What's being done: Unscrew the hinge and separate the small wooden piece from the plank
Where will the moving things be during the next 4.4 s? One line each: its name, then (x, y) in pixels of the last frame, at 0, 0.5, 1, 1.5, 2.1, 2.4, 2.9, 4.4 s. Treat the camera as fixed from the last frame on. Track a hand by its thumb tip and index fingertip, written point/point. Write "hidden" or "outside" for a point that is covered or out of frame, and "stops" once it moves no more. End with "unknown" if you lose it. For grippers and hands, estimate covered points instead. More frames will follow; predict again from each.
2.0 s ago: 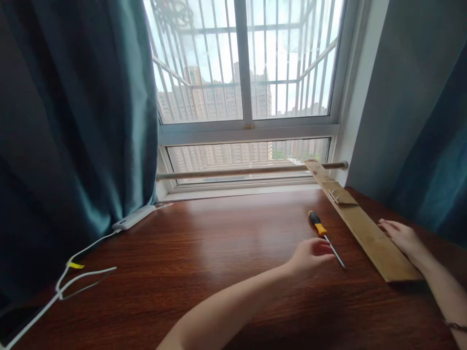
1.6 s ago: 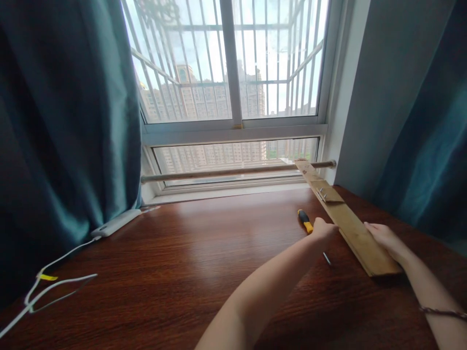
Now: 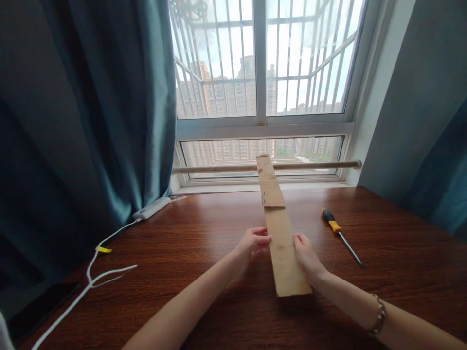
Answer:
small wooden piece: (274, 199) (273, 203) (273, 204) (274, 205) (274, 202) (274, 204) (274, 203) (250, 206)
left hand: (276, 239)/(278, 231) (274, 241)/(275, 232) (275, 243)/(276, 234) (275, 244)/(277, 236) (273, 239)/(274, 233) (269, 222)/(260, 205) (272, 217)/(266, 202) (256, 205)/(254, 206)
right hand: (293, 234)/(288, 240) (291, 236)/(286, 243) (291, 237)/(288, 244) (291, 239)/(289, 245) (291, 237)/(289, 241) (290, 217)/(294, 208) (283, 210)/(288, 202) (292, 206)/(289, 204)

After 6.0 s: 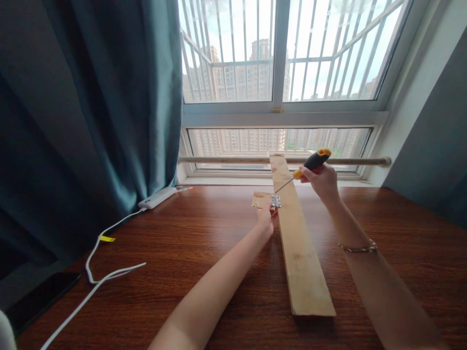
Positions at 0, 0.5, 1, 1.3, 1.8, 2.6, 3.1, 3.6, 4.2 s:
black and yellow screwdriver: (301, 172) (299, 175) (297, 176) (294, 176) (296, 175) (290, 181) (300, 178) (299, 179) (296, 181)
right hand: (300, 167)/(304, 169) (298, 169)/(301, 173) (293, 171)/(297, 174) (290, 176)/(298, 171) (291, 173)/(304, 166) (288, 183)/(292, 176) (300, 171)/(306, 173) (299, 173)/(304, 175) (295, 175)/(301, 180)

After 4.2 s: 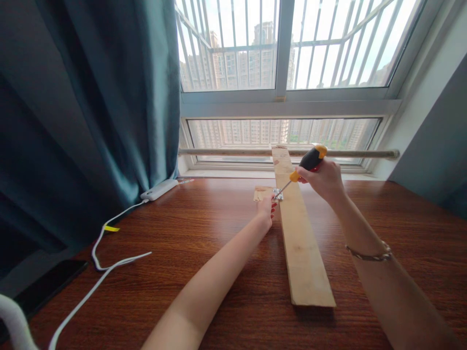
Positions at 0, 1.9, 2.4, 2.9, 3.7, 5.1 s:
black and yellow screwdriver: (298, 173) (296, 172) (294, 174) (294, 174) (323, 202) (318, 208)
right hand: (298, 167)/(304, 172) (291, 174)/(305, 159) (288, 173)/(304, 157) (288, 173)/(300, 162) (315, 195)/(322, 199) (273, 197)/(275, 198)

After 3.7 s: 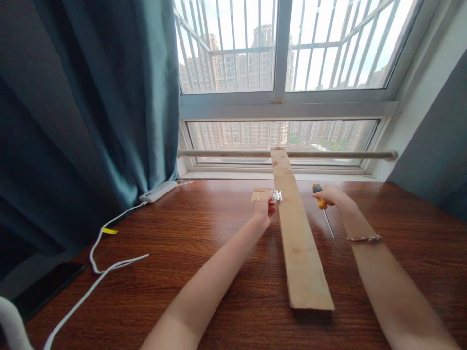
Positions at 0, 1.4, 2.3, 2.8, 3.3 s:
right hand: (314, 196)/(321, 200) (272, 199)/(274, 199) (276, 191)/(278, 191) (273, 193)/(274, 191) (272, 192)/(274, 189)

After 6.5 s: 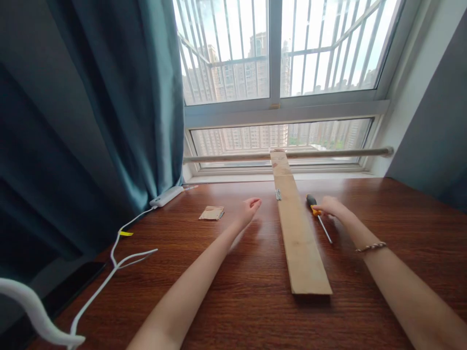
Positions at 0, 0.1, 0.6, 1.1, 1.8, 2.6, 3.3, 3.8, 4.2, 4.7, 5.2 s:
black and yellow screwdriver: hidden (314, 210) (332, 157) (306, 167) (302, 167) (299, 169) (294, 173) (294, 173) (289, 172) (292, 173) (314, 178)
left hand: (261, 202)/(262, 201) (272, 193)/(273, 197) (279, 194)/(280, 194) stops

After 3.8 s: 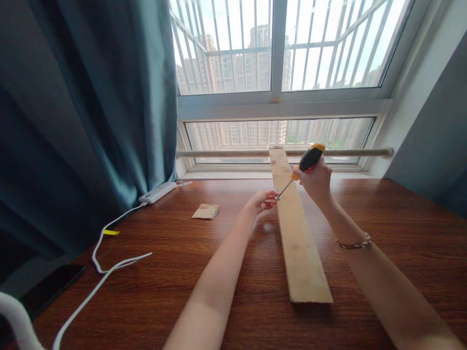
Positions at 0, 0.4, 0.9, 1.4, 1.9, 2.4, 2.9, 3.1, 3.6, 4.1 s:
black and yellow screwdriver: (298, 173) (295, 172) (297, 174) (318, 179) (314, 210) stops
right hand: (292, 165)/(306, 160) (288, 175)/(297, 160) (288, 164)/(301, 163) (308, 167)/(318, 174) (305, 205)/(310, 204) (305, 206)/(311, 205) (278, 200)/(278, 197) (276, 198)/(277, 197) (282, 183)/(282, 184) (279, 190)/(277, 188)

